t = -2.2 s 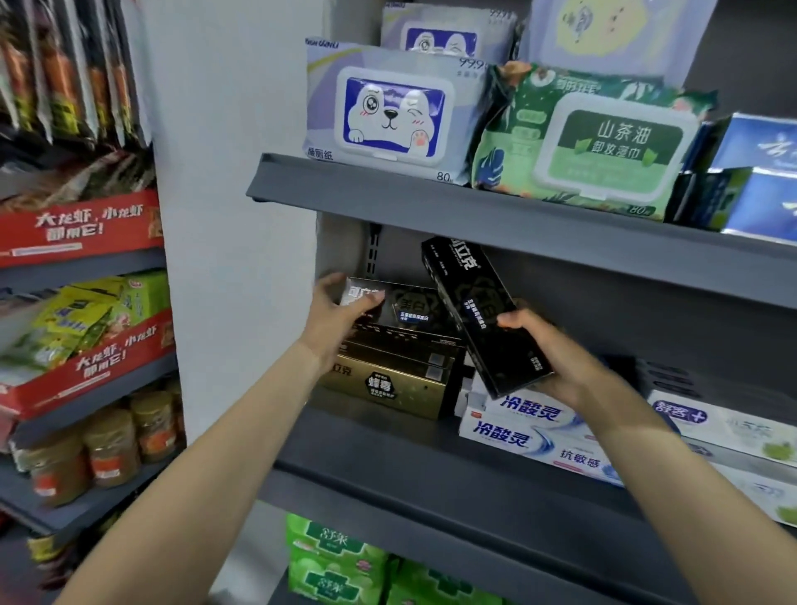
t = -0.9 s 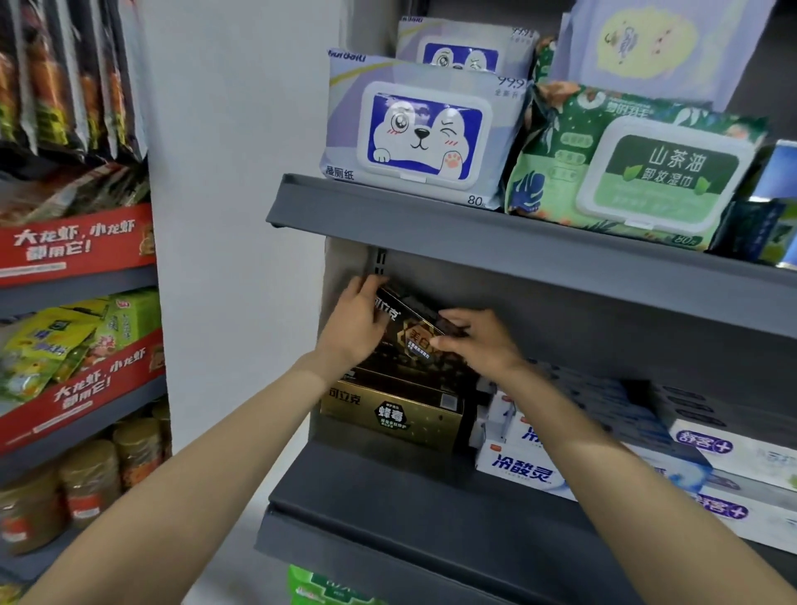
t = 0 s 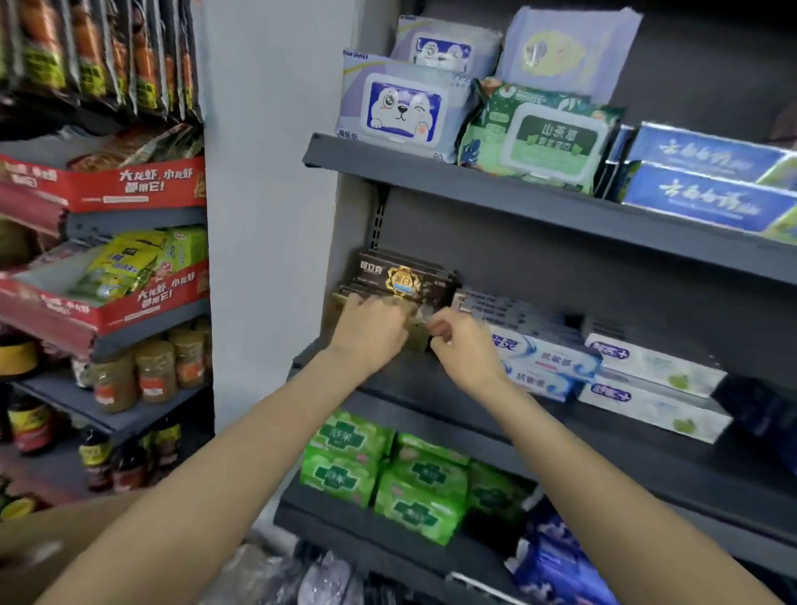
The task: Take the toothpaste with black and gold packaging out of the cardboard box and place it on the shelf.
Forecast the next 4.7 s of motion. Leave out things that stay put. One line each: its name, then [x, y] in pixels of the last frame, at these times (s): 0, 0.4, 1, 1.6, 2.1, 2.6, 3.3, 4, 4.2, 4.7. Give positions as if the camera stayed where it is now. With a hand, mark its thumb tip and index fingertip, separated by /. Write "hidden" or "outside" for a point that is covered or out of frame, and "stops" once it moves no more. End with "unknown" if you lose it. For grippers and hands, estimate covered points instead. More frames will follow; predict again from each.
gold toothpaste box: hidden outside outside outside [91, 595] [289, 449] [395, 316] [379, 332] stops
black toothpaste box: hidden outside outside outside [93, 580] [383, 489] [481, 335] [440, 292] [425, 295] [382, 279]
left hand: [399, 318]/[402, 307] [276, 529]/[283, 509] outside outside outside [273, 485]/[225, 528] [383, 326]/[368, 338] [356, 319]/[352, 279] [343, 299]/[350, 276] [361, 300]/[339, 269]
right hand: [440, 340]/[426, 329] [337, 548]/[318, 530] outside outside outside/[130, 544] [383, 528]/[395, 496] [472, 320]/[466, 334] [438, 288]/[449, 289] [420, 286]/[425, 284] [397, 281]/[396, 246]

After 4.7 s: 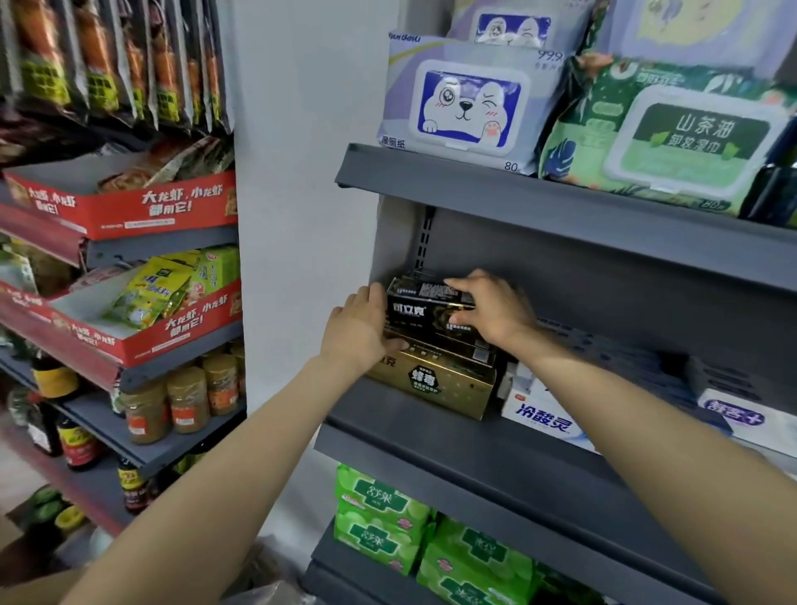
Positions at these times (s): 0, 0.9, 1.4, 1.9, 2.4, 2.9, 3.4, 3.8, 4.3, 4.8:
black toothpaste box: [431, 313] [454, 318] [454, 318] [454, 318] [454, 318] [454, 318] [454, 318] [454, 318] [454, 318] hidden
black toothpaste box: outside outside outside outside outside outside outside [248, 591] [470, 456] [406, 342]
gold toothpaste box: outside outside outside outside outside outside outside outside [706, 597] [534, 375]
left hand: [406, 339]/[380, 301] [405, 350]/[401, 339] outside outside outside outside outside outside [518, 482]/[482, 481] [432, 329]/[412, 336]
right hand: [450, 317]/[448, 273] [439, 366]/[424, 348] outside outside outside outside outside outside [644, 530]/[631, 505] [524, 361]/[533, 328]

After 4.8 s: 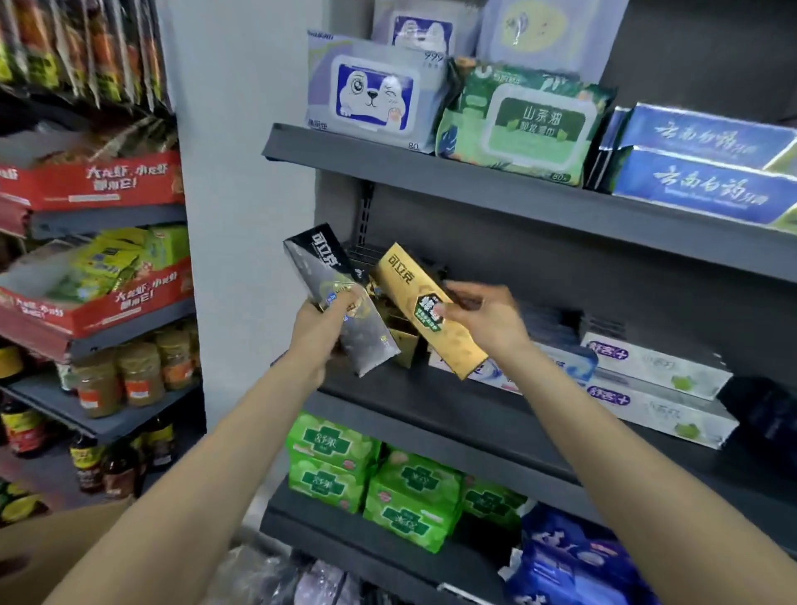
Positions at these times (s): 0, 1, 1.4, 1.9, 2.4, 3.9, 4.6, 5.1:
black toothpaste box: [340, 299] [334, 306] [350, 319] [366, 300] [372, 302] [370, 301] [357, 303] [357, 301]
gold toothpaste box: [430, 311] [372, 286] [391, 281] stops
left hand: [357, 284]/[345, 295] [338, 293]/[345, 295] [337, 295]/[298, 285] [340, 280]/[320, 261] [364, 315]/[362, 255] [370, 313]/[373, 262] [373, 264]/[372, 252] [319, 248]/[314, 274]
right hand: [432, 307]/[442, 283] [375, 281]/[379, 250] [368, 331]/[375, 307] [386, 303]/[392, 273] [392, 315]/[398, 269] [383, 283]/[430, 271] [416, 268]/[425, 275] [409, 268]/[432, 271]

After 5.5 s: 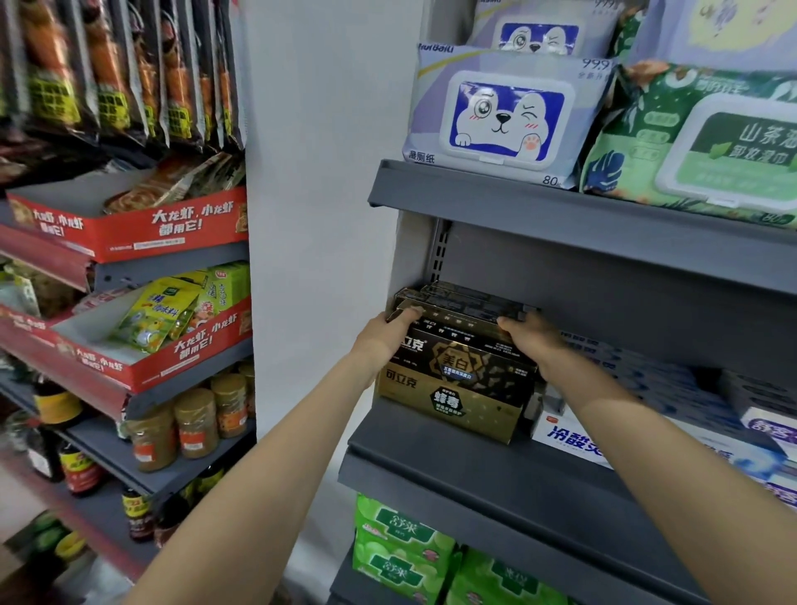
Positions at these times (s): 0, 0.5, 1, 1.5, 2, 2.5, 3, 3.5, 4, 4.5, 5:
left hand: [418, 302]/[409, 318] [420, 308]/[416, 319] [472, 320]/[465, 304] [472, 323]/[464, 309] [469, 316]/[457, 298] [467, 312]/[460, 297] [505, 322]/[497, 306] [498, 320]/[493, 304] [498, 319]/[493, 305] [437, 299]/[417, 292] [437, 311]/[411, 308]
right hand: [499, 314]/[515, 316] [501, 320]/[512, 320] [501, 337]/[492, 344] [506, 336]/[495, 344] [554, 310]/[545, 311] [547, 328]/[529, 329] [556, 341]/[556, 332] [547, 343]/[542, 315] [540, 346]/[544, 328] [512, 316]/[505, 333] [524, 325]/[503, 339]

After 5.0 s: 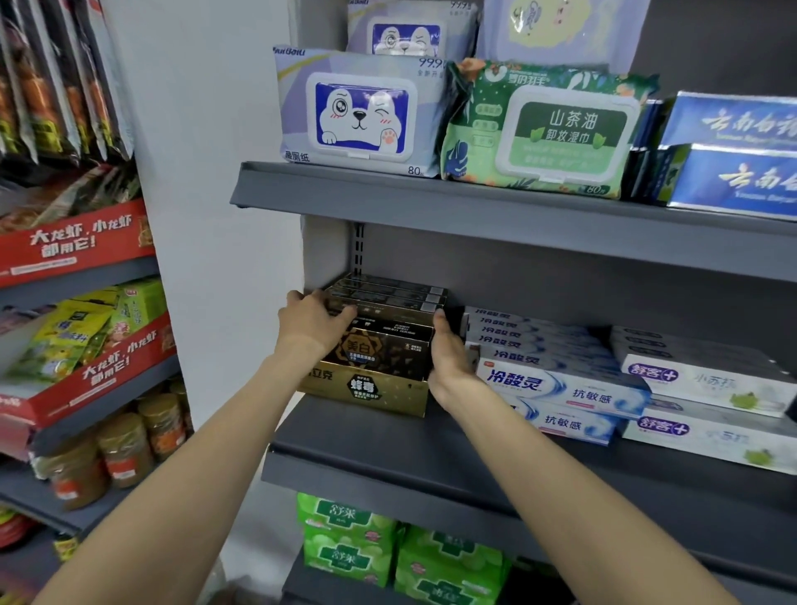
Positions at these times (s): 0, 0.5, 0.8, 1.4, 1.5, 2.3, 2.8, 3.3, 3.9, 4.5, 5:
stack of blue and white toothpaste boxes: [550, 378] [550, 378] [550, 378] [550, 378] [550, 378] [541, 383] [534, 380] [527, 377] [521, 376] [512, 374] [512, 373]
left hand: [350, 303]/[329, 303] [307, 308]/[323, 317] [315, 312]/[324, 319] [381, 324]/[365, 313] [400, 326]/[385, 313] [489, 384]/[500, 338] [497, 393]/[512, 340] [507, 400]/[518, 336] [522, 401]/[517, 342] [516, 393]/[521, 338] [519, 395]/[523, 333]
right hand: [431, 307]/[420, 322] [393, 378]/[422, 346] [399, 368]/[426, 346] [433, 365]/[451, 328] [447, 360]/[452, 324] [594, 386]/[633, 380] [568, 371]/[577, 374] [561, 363]/[576, 355] [572, 350]/[588, 354] [571, 337]/[581, 346] [561, 336]/[546, 354]

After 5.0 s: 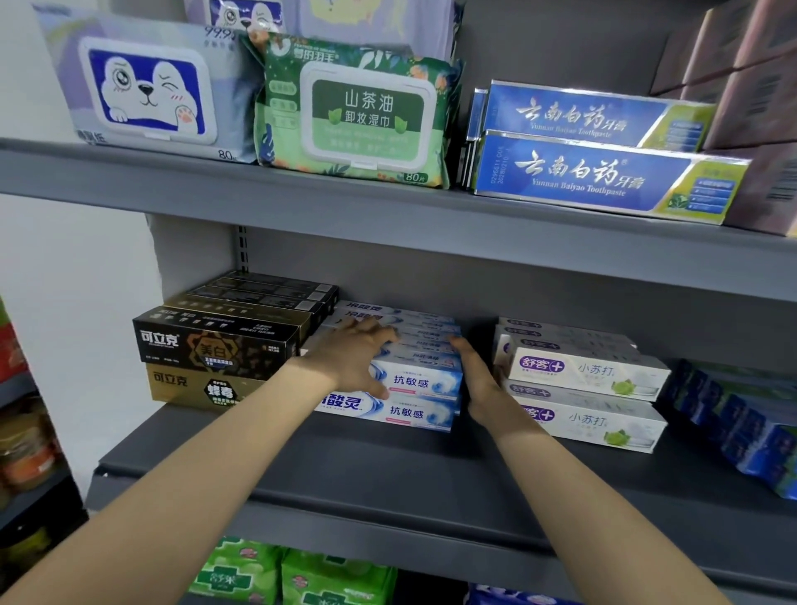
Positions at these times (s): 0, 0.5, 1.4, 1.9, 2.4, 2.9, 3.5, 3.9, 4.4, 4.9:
stack of blue and white toothpaste boxes: [390, 371] [388, 371] [391, 369] [386, 366] [373, 365] stops
stack of white toothpaste boxes with purple logo: [583, 387] [583, 387] [583, 387] [583, 387] [575, 386] [565, 383] [525, 379] stops
left hand: [391, 392]/[402, 328] [398, 392]/[402, 325] [362, 396]/[389, 325] [399, 381]/[414, 338] [568, 414]/[576, 331] [569, 428]/[587, 337] [517, 403]/[540, 331] [530, 362]/[500, 312] [518, 411]/[518, 328] [509, 396]/[514, 326]
right hand: [438, 330]/[433, 349] [473, 325]/[433, 344] [415, 403]/[450, 333] [423, 389]/[440, 346] [625, 376]/[680, 361] [624, 364]/[611, 361] [582, 354]/[581, 344] [582, 339]/[573, 353] [575, 420]/[575, 375] [567, 408]/[611, 331]

